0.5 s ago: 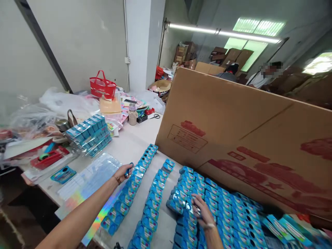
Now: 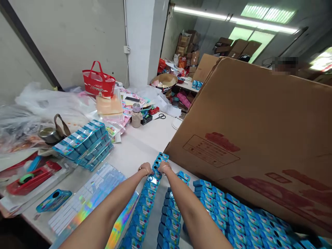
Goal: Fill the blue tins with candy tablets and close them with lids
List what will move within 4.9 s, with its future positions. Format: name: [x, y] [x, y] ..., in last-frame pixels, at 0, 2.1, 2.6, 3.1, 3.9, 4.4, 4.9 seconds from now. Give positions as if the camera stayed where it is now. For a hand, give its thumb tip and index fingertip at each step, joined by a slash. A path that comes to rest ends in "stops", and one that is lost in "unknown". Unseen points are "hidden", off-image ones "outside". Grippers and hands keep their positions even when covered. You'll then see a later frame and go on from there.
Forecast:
handful of small blue round lids: hidden hidden hidden [151, 156] hidden hidden outside
handful of small blue round lids: hidden hidden hidden [180, 176] [197, 224] hidden hidden
left hand: [154, 174]/[150, 172] [157, 164]/[155, 162] [157, 163]/[155, 162] [155, 153]/[156, 152] [165, 153]/[162, 152] unknown
right hand: [158, 170]/[159, 165] [160, 161]/[160, 160] [159, 159]/[160, 157] [178, 168]/[175, 168] [195, 216]/[192, 220] outside unknown

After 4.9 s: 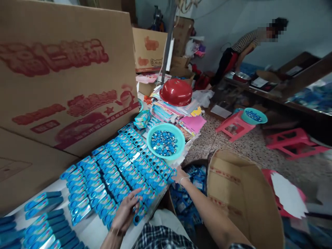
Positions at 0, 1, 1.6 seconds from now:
handful of small blue round lids: [134, 208] hidden [143, 181]
left hand: [139, 195]/[141, 189] [166, 173]/[157, 160] [144, 180]/[143, 173]

